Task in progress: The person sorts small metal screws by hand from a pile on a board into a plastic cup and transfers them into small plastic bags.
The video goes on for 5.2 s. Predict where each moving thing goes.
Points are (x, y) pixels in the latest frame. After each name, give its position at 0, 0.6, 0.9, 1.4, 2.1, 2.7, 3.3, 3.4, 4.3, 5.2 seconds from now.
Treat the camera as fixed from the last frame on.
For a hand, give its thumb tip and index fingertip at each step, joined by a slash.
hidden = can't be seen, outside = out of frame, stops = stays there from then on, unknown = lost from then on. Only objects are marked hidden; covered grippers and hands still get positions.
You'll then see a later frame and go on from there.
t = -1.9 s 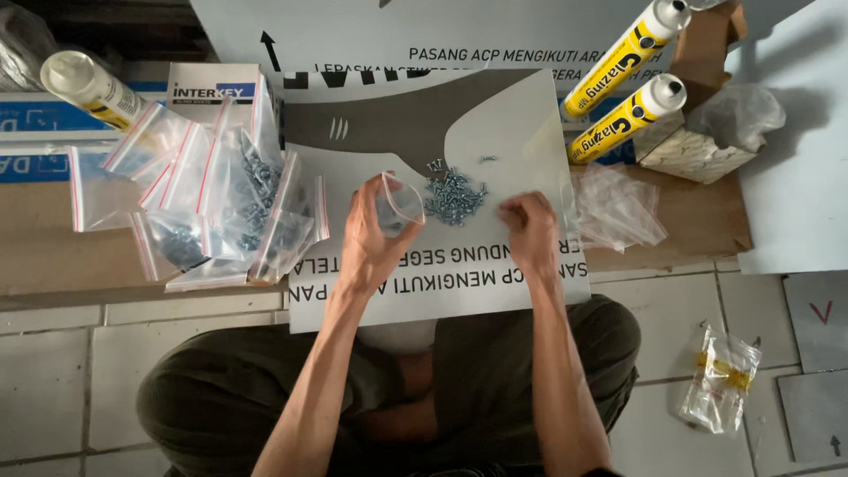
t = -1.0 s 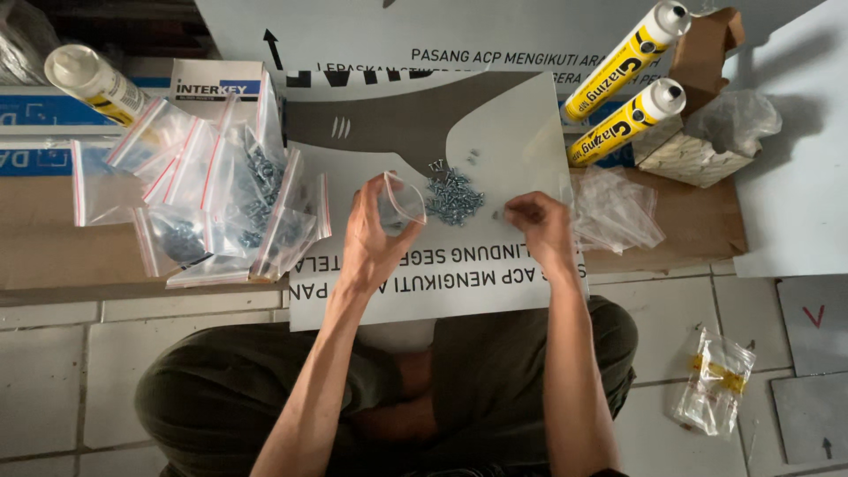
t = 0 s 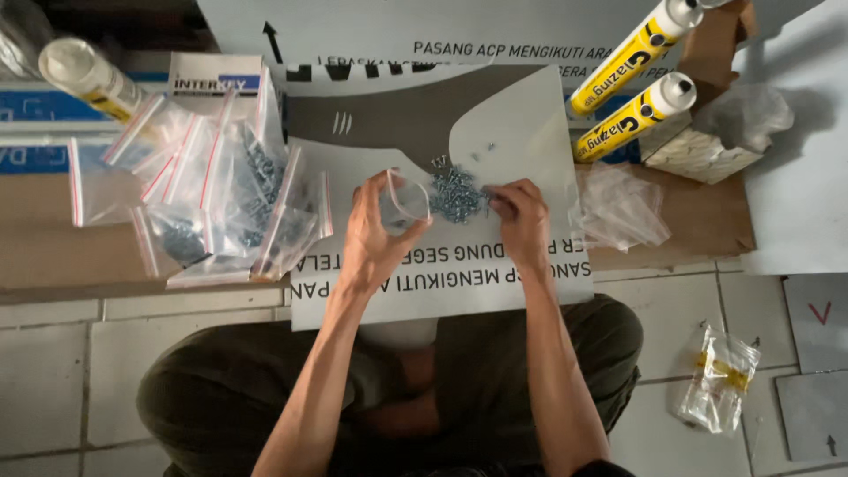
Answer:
small clear zip bag: (405, 203) (404, 202) (405, 203) (399, 204) (402, 223) (405, 222) (399, 212) (367, 198) (108, 152) (108, 152)
small clear zip bag: hidden hidden hidden hidden hidden hidden hidden hidden (682, 204) (490, 248)
left hand: (428, 225)/(397, 177) (426, 223)/(393, 174) (429, 226)/(396, 176) (419, 223)/(392, 172) (396, 205)/(397, 208) (388, 205)/(391, 215) (385, 195)/(394, 198) (349, 168)/(359, 176) unknown
right hand: (493, 198)/(489, 192) (497, 199)/(498, 195) (508, 197)/(508, 194) (410, 191)/(409, 182) (408, 210)/(412, 203) (425, 204)/(431, 205) (457, 201)/(467, 175) (534, 187)/(537, 177) (660, 194)/(680, 187) (499, 250)/(524, 215)

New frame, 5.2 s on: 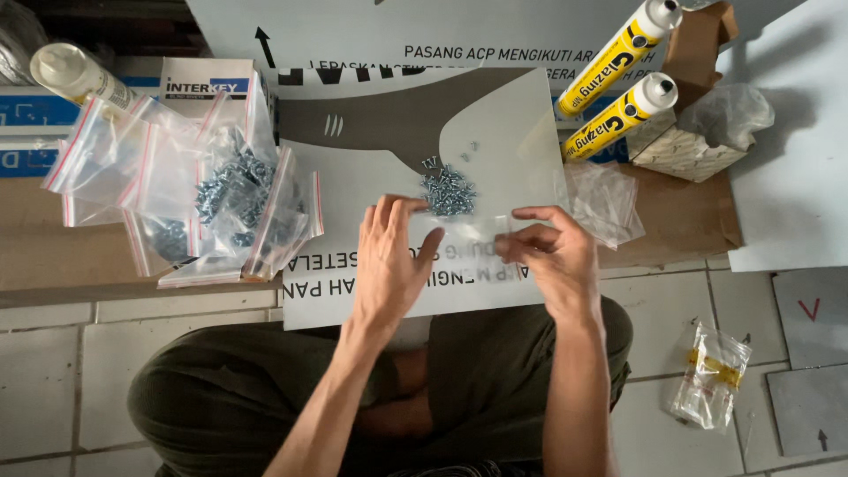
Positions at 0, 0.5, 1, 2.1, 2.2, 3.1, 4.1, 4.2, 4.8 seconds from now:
small clear zip bag: (480, 245) (456, 231) (458, 213) (457, 268) (441, 265) (393, 212) (380, 207) (382, 206) (397, 196)
left hand: (442, 232)/(430, 209) (460, 246)/(452, 242) (458, 251)/(458, 245) (452, 297)/(467, 232) (445, 276)/(451, 232) (404, 232)/(387, 180) (394, 220)/(370, 170) (395, 220)/(371, 171) (412, 219)/(389, 162)
right hand: (489, 247)/(512, 212) (449, 272)/(457, 243) (454, 256)/(473, 235) (446, 280)/(456, 251) (442, 264)/(445, 252) (464, 158)/(467, 153) (426, 169)/(432, 164) (426, 171)/(432, 166) (403, 188)/(400, 181)

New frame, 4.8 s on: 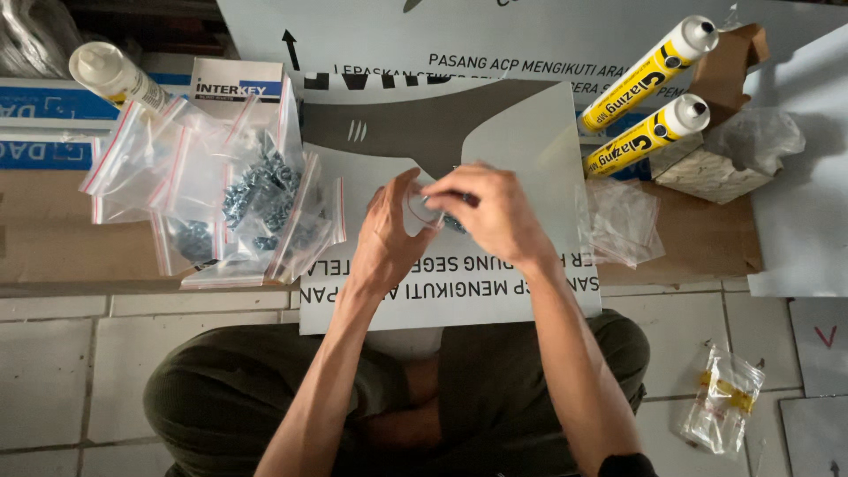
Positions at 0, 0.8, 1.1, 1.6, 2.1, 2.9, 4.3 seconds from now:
small clear zip bag: (421, 208) (404, 210) (403, 211) (409, 210) (419, 210) stops
left hand: (435, 231)/(416, 174) (420, 224)/(396, 172) (418, 226)/(395, 174) (422, 223)/(401, 172) (427, 228)/(411, 173) (430, 229)/(412, 177) (431, 230)/(419, 177)
right hand: (431, 201)/(429, 194) (459, 174)/(461, 170) (493, 179)/(482, 166) (483, 183)/(482, 178) (474, 189)/(457, 178) (492, 214)/(491, 204) (478, 195)/(468, 181)

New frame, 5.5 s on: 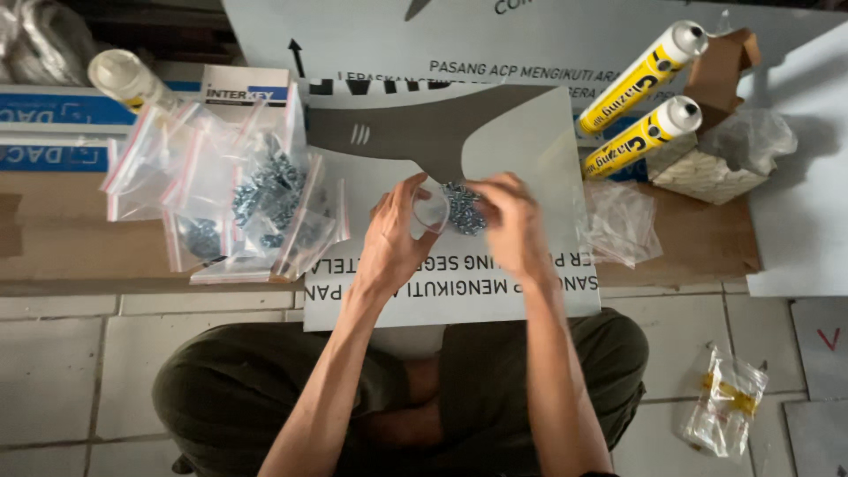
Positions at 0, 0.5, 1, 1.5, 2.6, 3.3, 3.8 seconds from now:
right hand: (469, 204)/(463, 191) (496, 222)/(496, 212) (484, 212)/(473, 199) (500, 222)/(501, 205) (501, 220)/(499, 219) (498, 217)/(491, 201) (494, 224)/(494, 227)

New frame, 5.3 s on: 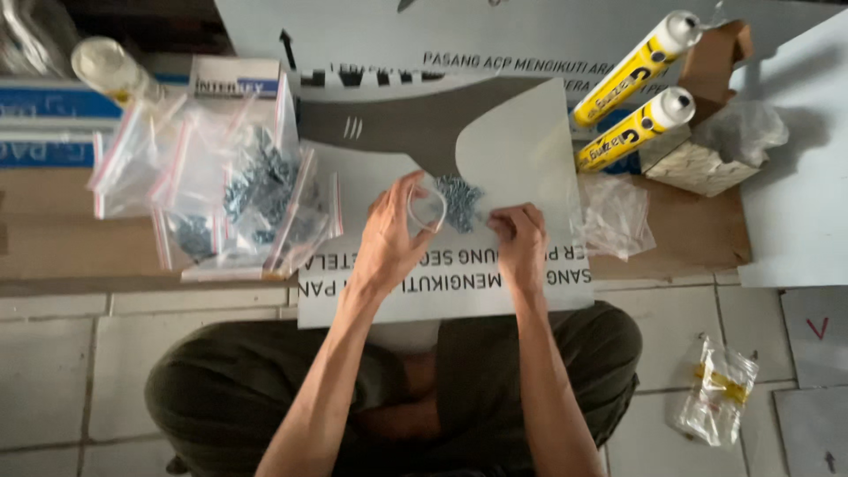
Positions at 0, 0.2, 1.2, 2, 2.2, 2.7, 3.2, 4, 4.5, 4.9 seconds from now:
right hand: (493, 216)/(494, 212) (484, 215)/(486, 211) (476, 199)/(476, 191) (500, 204)/(502, 193) (445, 197)/(452, 182) (477, 202)/(475, 194) (495, 197)/(495, 195) (471, 197)/(468, 187) (473, 224)/(474, 221) (495, 219)/(497, 210)

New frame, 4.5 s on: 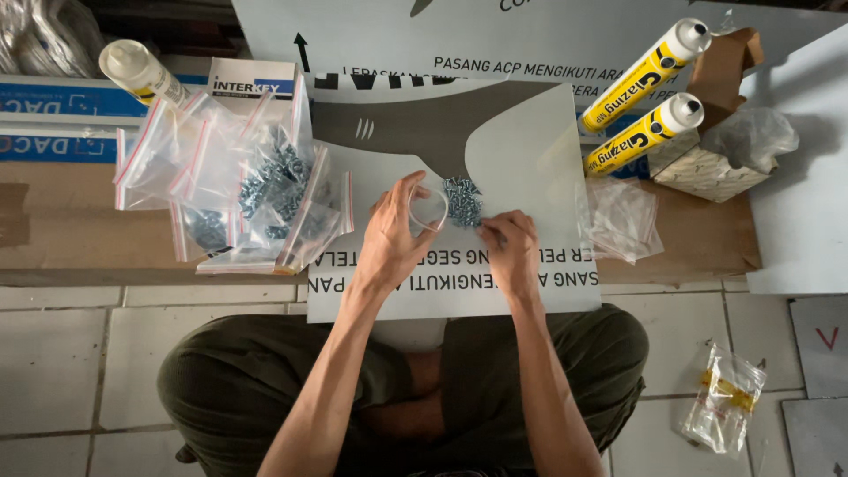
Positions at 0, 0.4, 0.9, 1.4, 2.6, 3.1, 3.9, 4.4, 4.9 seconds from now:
right hand: (482, 226)/(482, 223) (503, 222)/(506, 212) (459, 197)/(454, 186) (476, 230)/(478, 225) (444, 195)/(437, 189) (471, 229)/(473, 224) (495, 220)/(487, 216) (467, 205)/(465, 194) (450, 241)/(452, 237)

